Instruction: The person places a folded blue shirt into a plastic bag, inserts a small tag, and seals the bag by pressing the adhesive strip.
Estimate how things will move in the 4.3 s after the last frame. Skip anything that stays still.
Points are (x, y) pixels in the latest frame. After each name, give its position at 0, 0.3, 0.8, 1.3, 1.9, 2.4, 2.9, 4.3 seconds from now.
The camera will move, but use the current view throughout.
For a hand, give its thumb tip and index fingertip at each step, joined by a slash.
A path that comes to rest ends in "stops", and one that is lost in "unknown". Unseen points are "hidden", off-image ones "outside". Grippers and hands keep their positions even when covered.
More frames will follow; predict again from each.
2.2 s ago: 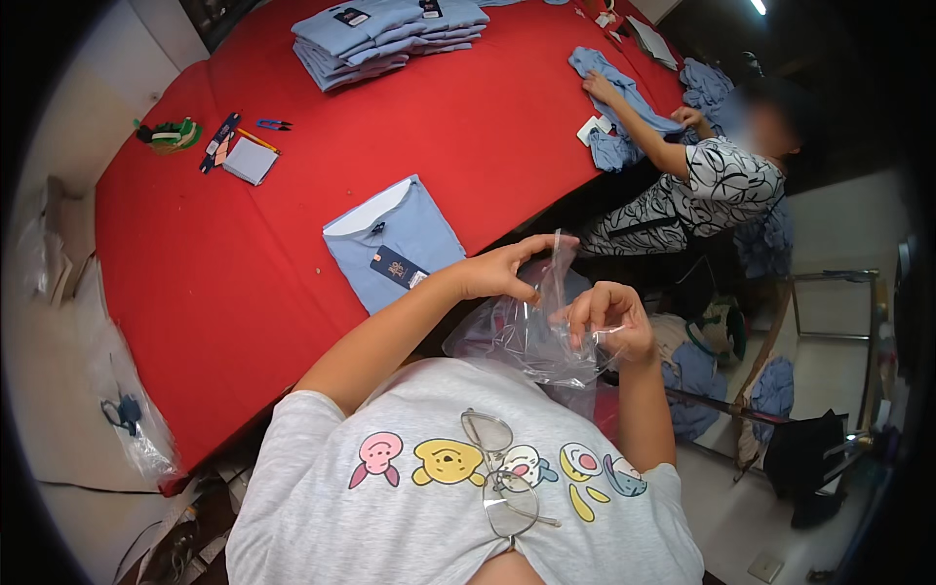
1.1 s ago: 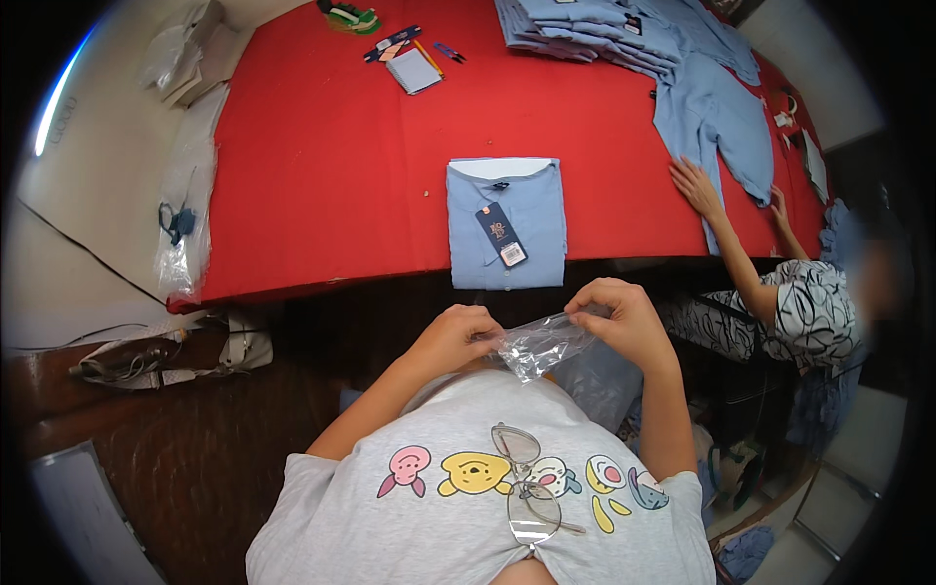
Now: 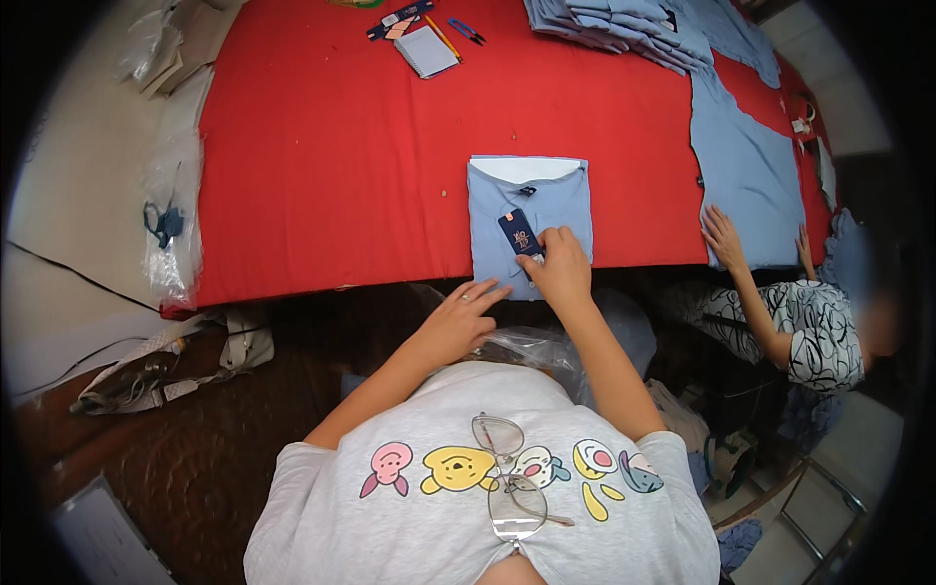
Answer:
clear plastic bag: (519, 348) (519, 337) (529, 334) (539, 324) (538, 322) (534, 332) (526, 349) (524, 312)
navy and white hang tag: (522, 238) (522, 161) (504, 143) (524, 198) (521, 223) stops
left hand: (486, 338)/(485, 332) (490, 330)/(488, 322) (490, 329)/(486, 323) (496, 322)/(492, 316) (507, 345)/(511, 338) (513, 354)/(510, 331) (497, 345)/(493, 346) (467, 283)/(464, 277)
right hand: (525, 252)/(544, 241) (580, 172)/(553, 186) (536, 162)/(546, 156) (532, 196)/(521, 177) (606, 362)/(595, 326) (558, 313)/(560, 319) (559, 364)/(560, 355) (582, 276)/(584, 270)

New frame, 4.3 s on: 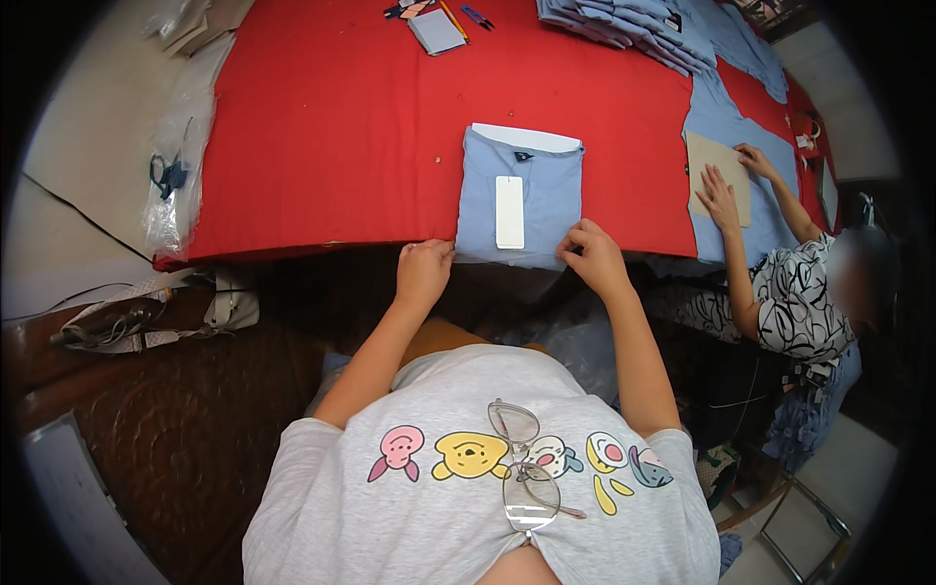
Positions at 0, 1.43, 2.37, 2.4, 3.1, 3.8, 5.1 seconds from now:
clear plastic bag: (505, 285) (511, 270) (511, 254) (511, 253) (532, 251) (534, 290) (522, 272)
left hand: (452, 253)/(449, 247) (468, 207)/(463, 201) (472, 203)/(465, 200) (472, 202)/(466, 199) (469, 226)/(465, 226) (497, 316)/(483, 320) (477, 227)/(475, 222)
right hand: (564, 254)/(566, 249) (571, 198)/(574, 188) (561, 227)/(567, 218) (564, 225)/(569, 218) (577, 215)/(579, 212) (578, 275)/(578, 281) (577, 259)/(577, 257)

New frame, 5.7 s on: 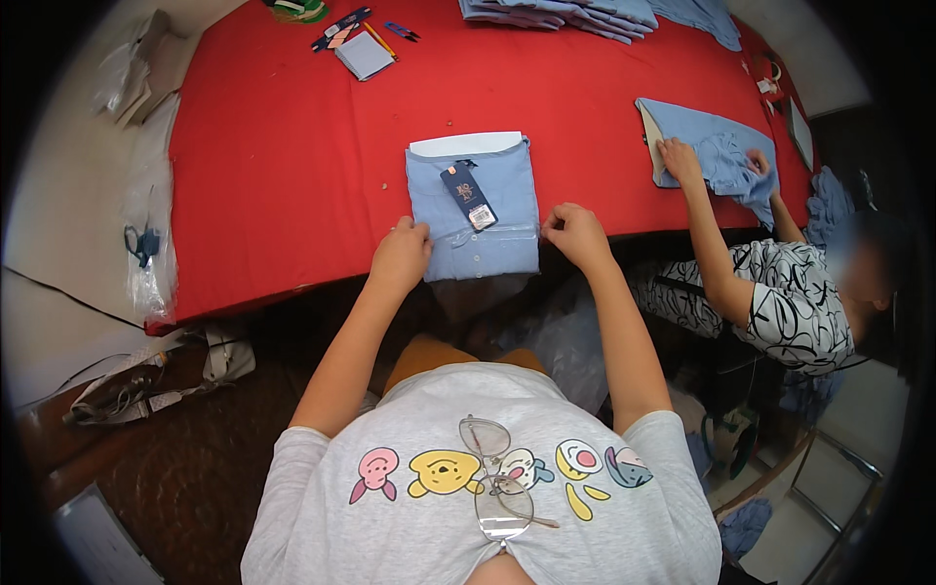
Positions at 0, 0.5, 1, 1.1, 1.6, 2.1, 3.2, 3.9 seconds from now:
clear plastic bag: (483, 278) (482, 280) (473, 294) (476, 295) (469, 292) (478, 277) (479, 272) (467, 259)
folded blue shirt: (474, 206) (474, 206) (474, 206) (474, 206) (474, 206) (474, 223) (489, 236) (480, 239)
navy and white hang tag: (468, 197) (468, 197) (468, 197) (468, 197) (468, 197) (474, 227) (469, 221) (457, 207)
left hand: (427, 243)/(421, 238) (427, 244)/(422, 238) (413, 236)/(407, 234) (416, 235)/(409, 233) (411, 219)/(403, 217) (493, 172)/(478, 140) (430, 231)/(421, 220) (423, 217)/(412, 210)
right hand: (546, 230)/(551, 226) (550, 226)/(551, 223) (538, 226)/(542, 224) (538, 227)/(542, 224) (535, 215)/(539, 212) (542, 230)/(545, 228) (538, 211)/(541, 205) (499, 181)/(511, 157)

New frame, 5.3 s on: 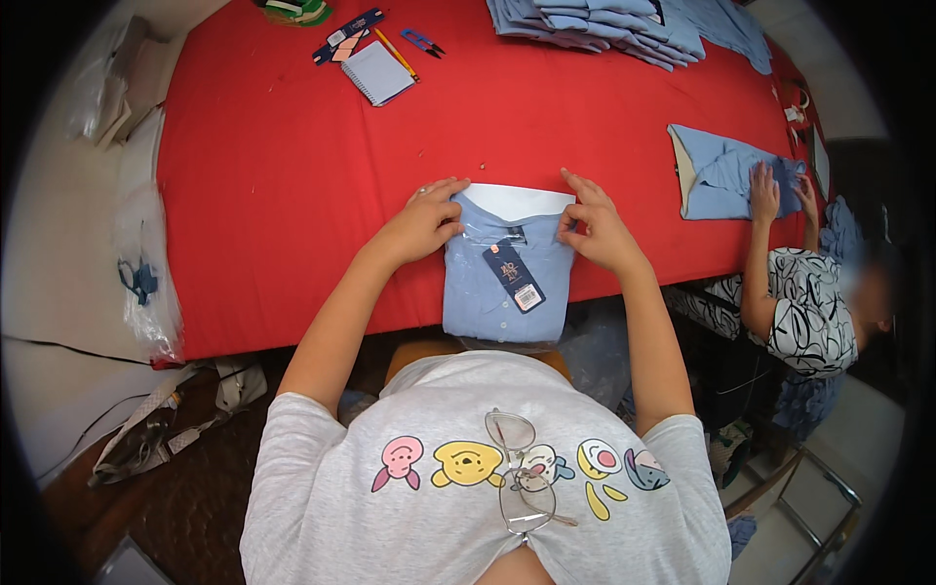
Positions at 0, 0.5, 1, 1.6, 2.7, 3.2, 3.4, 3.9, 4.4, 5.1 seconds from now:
clear plastic bag: (506, 287) (506, 260) (524, 215) (484, 168) (509, 152) (508, 133) (509, 135) (513, 145) (514, 164) (518, 182)
folded blue shirt: (507, 265) (505, 264) (534, 169) (487, 185) (508, 169) (509, 148) (509, 150) (513, 161) (512, 137) (518, 158)
navy and white hang tag: (513, 276) (509, 276) (518, 215) hidden hidden hidden hidden hidden hidden hidden
left hand: (460, 228)/(444, 229) (454, 168)/(446, 168) (465, 208)/(461, 188) (486, 267)/(504, 231) (517, 239)/(531, 187) (526, 216)/(526, 168) (522, 219)/(524, 171) (529, 228)/(547, 176) (516, 226)/(526, 182) (485, 182)/(495, 161)
right hand: (567, 230)/(570, 224) (569, 186)/(574, 183) (597, 208)/(602, 181) (555, 262)/(561, 253) (543, 236)/(562, 235) (547, 218)/(542, 222) (540, 225)/(537, 230) (533, 237)/(531, 242) (554, 277)/(547, 284) (484, 152)/(498, 109)

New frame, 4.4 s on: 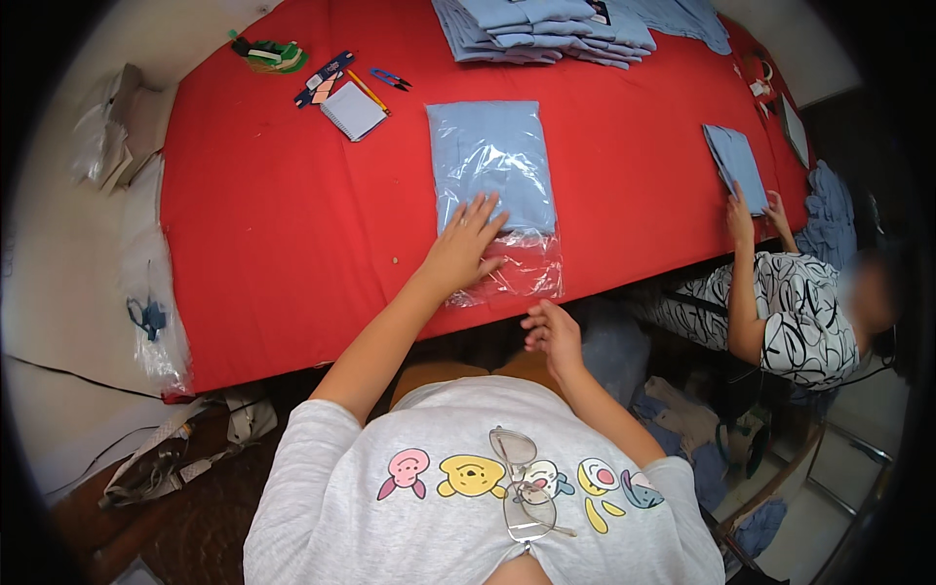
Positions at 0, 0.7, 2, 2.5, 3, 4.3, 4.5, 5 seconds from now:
clear plastic bag: (493, 197) (495, 217) (506, 241) (497, 255) (492, 239) (481, 206) stops
folded blue shirt: (490, 170) (496, 191) (500, 223) (500, 223) (492, 233) (482, 207) stops
left hand: (499, 259)/(506, 215) (462, 220)/(470, 199) (457, 356)/(474, 303) (458, 356)/(471, 335) (449, 278)/(452, 277) (493, 235)/(491, 195) (459, 232)/(432, 200) (466, 201)/(459, 183)
right hand: (541, 306)/(534, 313) (463, 188)/(473, 144) (601, 316)/(587, 287) (571, 336)/(570, 329) (569, 268)/(564, 269) (498, 229)/(506, 192) (532, 203)/(551, 180) (554, 161)/(517, 191)

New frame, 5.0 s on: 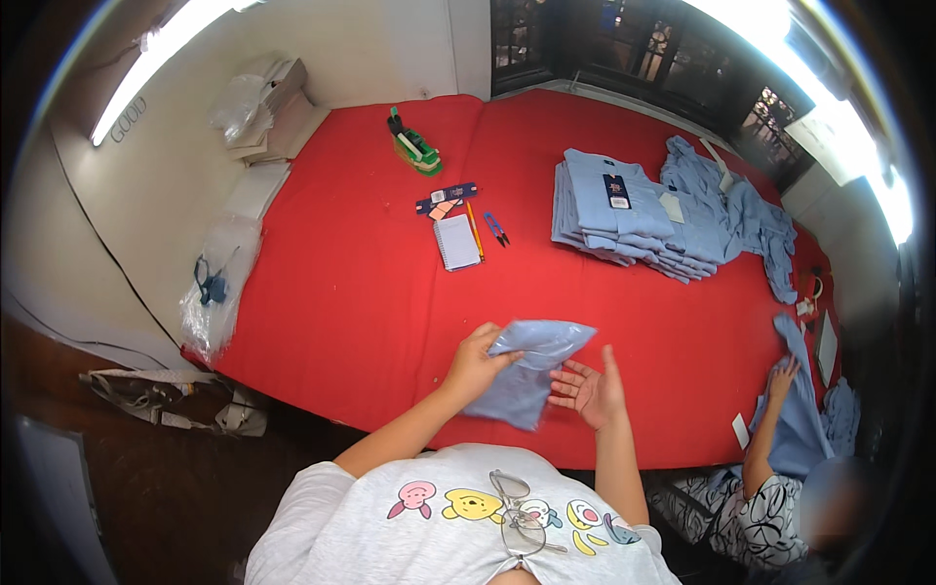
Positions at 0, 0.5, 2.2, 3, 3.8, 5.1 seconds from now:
clear plastic bag: (529, 369) (491, 211) (514, 166) stops
folded blue shirt: (529, 369) (492, 211) (514, 166) stops
navy and white hang tag: hidden (492, 187) (513, 155) (513, 155) (513, 155) hidden
clear plastic bag: hidden hidden (411, 307) (612, 278) (540, 433) (539, 521)
folded blue shirt: (614, 195) (614, 195) (614, 195) (624, 195) (530, 347) (460, 396)
left hand: (517, 356)/(518, 339) (419, 362)/(417, 335) (383, 336)/(390, 328) (592, 209)/(586, 220) (508, 324)/(512, 314) (440, 413)/(453, 394)
right hand: (599, 347)/(561, 360) (522, 197)/(518, 190) (456, 316)/(451, 304) (668, 214)/(660, 224) (552, 387)/(543, 403) (603, 535)/(597, 522)

